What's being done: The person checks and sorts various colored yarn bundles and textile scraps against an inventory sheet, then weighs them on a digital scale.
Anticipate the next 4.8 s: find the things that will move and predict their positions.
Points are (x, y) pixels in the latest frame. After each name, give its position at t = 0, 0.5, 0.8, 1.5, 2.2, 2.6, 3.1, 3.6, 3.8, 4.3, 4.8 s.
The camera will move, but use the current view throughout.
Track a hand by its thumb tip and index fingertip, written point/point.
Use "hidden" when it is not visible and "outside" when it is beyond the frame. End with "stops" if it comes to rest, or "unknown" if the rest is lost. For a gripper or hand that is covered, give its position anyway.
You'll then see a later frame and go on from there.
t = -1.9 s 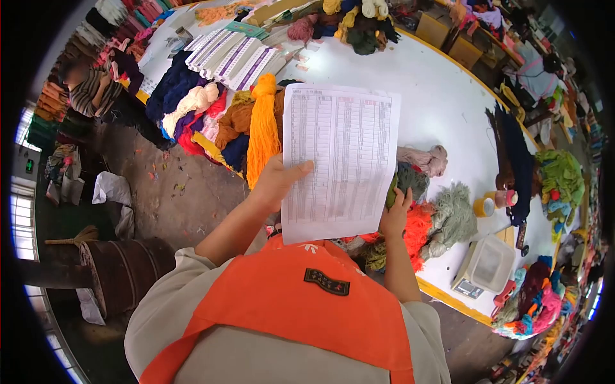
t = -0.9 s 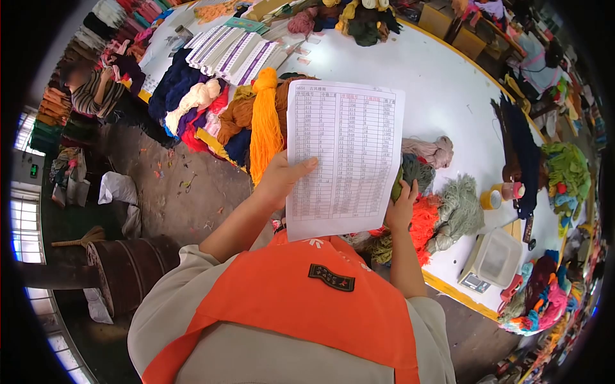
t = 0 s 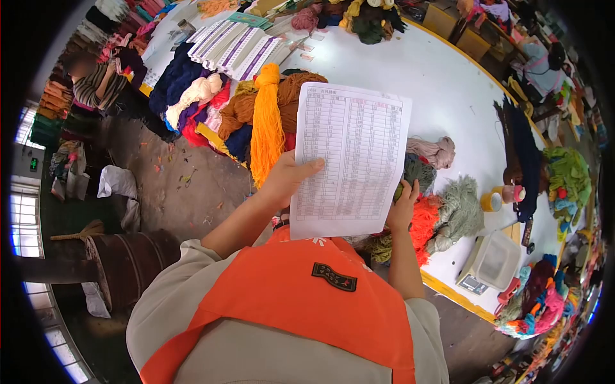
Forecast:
printed inventory sheet: (350, 160) (349, 162) (349, 162) (349, 162) (313, 157) (243, 138) (174, 145) (182, 122) (215, 115) (257, 146) (246, 173)
olive green yarn skein: (398, 191) (398, 192) (397, 192) (397, 192) (403, 215) (448, 219) (294, 90) (308, 94) stops
left hand: (322, 162)/(328, 155) (321, 163)/(328, 156) (321, 163)/(329, 156) (321, 164)/(327, 157) (287, 158)/(292, 153) (221, 144)/(226, 141) (159, 155)/(166, 154) (166, 129)/(174, 126) (196, 121)/(204, 118) (235, 146)/(247, 140) (224, 182)/(223, 173)

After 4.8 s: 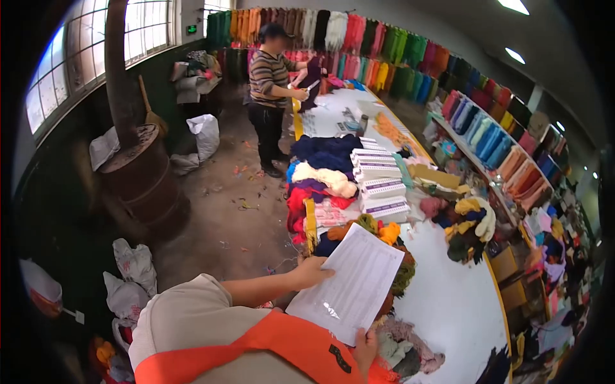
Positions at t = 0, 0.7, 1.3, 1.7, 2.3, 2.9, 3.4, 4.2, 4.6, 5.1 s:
printed inventory sheet: (350, 282) (353, 287) (362, 292) (361, 287) (374, 266) (376, 251) (377, 254) (369, 234) (373, 229) (380, 239)
left hand: (334, 273)/(334, 266) (339, 281)/(340, 277) (347, 286)/(349, 281) (347, 282)/(348, 278) (360, 254)/(362, 253) (364, 236)/(365, 235) (364, 241)/(364, 239) (354, 226)/(355, 226) (357, 219)/(361, 220) (365, 230)/(369, 230)
right hand: (362, 329)/(360, 327) (369, 350)/(393, 343) (376, 347)/(393, 343) (376, 348)/(393, 342) (375, 346)/(393, 340) (376, 345)/(393, 340) (377, 345)/(395, 340) (373, 344)/(393, 340) (377, 354)/(402, 357) unknown

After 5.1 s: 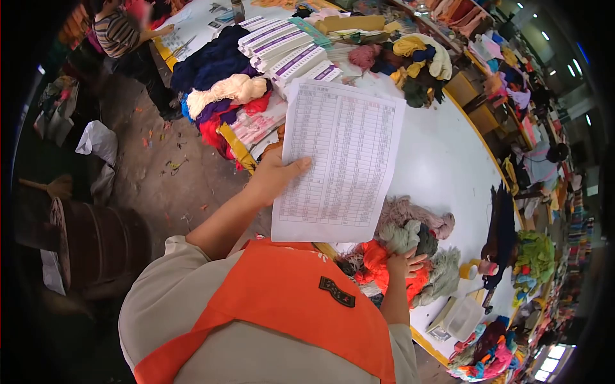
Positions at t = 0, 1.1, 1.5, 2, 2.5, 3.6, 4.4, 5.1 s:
printed inventory sheet: (336, 161) (349, 187) (361, 188) (360, 186) (362, 177) (213, 122) (234, 149) (270, 142)
red-orange yarn bundle: (389, 270) (389, 270) (395, 277) (396, 280) (399, 280) (483, 258) (351, 147) (366, 168)
left hand: (309, 162)/(314, 154) (332, 182)/(329, 170) (346, 182)/(342, 169) (344, 182)/(334, 165) (336, 173)/(334, 160) (186, 134)/(187, 130) (207, 162)/(213, 152) (243, 153)/(248, 145)

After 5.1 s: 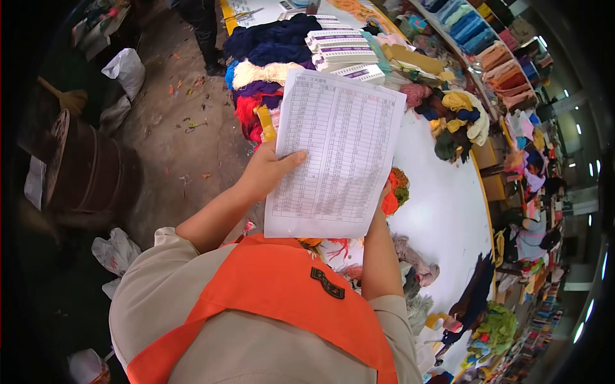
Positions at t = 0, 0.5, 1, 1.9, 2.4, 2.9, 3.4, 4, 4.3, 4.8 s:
printed inventory sheet: (332, 156) (338, 161) (348, 185) (367, 190) (283, 126) (286, 133) (306, 140) (311, 149) (354, 197) (392, 250)
light gray yarn skein: (397, 277) (397, 277) (397, 277) (376, 291) (394, 229) (390, 192) (385, 165) (385, 165) hidden hidden
left hand: (305, 155)/(308, 148) (310, 158)/(315, 152) (326, 181)/(325, 172) (351, 184)/(347, 174) (257, 129)/(254, 123) (257, 137)/(261, 131) (277, 141)/(283, 133) (276, 148)/(282, 144) (338, 194)/(335, 185) (386, 249)/(380, 236)
right hand: (357, 175)/(368, 158) (350, 178)/(367, 158) (363, 187)/(376, 172) (394, 288)/(402, 288) (436, 242)/(427, 218) unknown

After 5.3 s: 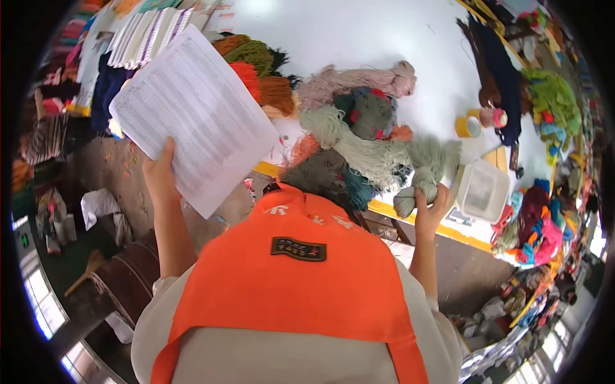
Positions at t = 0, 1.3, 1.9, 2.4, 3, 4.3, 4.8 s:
printed inventory sheet: (193, 119) (402, 242) outside outside outside (413, 382) (421, 383)
sage gray-green yarn bundle: (427, 173) (176, 297) outside outside outside outside outside
left hand: (172, 139)/(171, 135) (353, 250)/(358, 229) outside/(331, 380) outside outside (411, 383)/(412, 380) outside/(414, 383)
right hand: (419, 190)/(434, 184) (209, 323)/(218, 321) (296, 377)/(298, 374) outside outside outside outside

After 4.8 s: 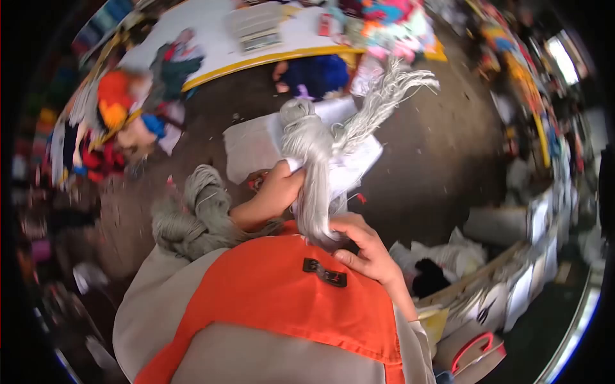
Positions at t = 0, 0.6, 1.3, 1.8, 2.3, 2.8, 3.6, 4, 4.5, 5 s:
printed inventory sheet: (351, 163) (131, 186) (72, 164) (61, 153) (60, 133) (59, 94) (55, 135) (57, 123) (65, 117) (62, 118)
sage gray-green yarn bundle: (197, 221) (106, 254) (61, 205) (53, 169) (48, 155) (50, 137) (77, 78) (86, 88) stops
silver gray yarn skein: (312, 154) (119, 182) (98, 94) (78, 97) (89, 103) (53, 113) (53, 113) (53, 113) hidden hidden
left hand: (309, 169)/(318, 167) (138, 199)/(140, 193) (75, 167)/(77, 165) (63, 156)/(64, 155) (60, 136)/(62, 136) (64, 99)/(64, 99) (54, 138)/(54, 139) (54, 133)/(55, 132) (60, 128)/(61, 126) (60, 129)/(61, 126)
right hand: (332, 256)/(331, 226) (127, 184)/(135, 169) (102, 92)/(104, 87) (80, 75)/(79, 81) (92, 93)/(90, 88) (57, 130)/(53, 125) (72, 74)/(74, 71) (87, 97)/(85, 92) stops

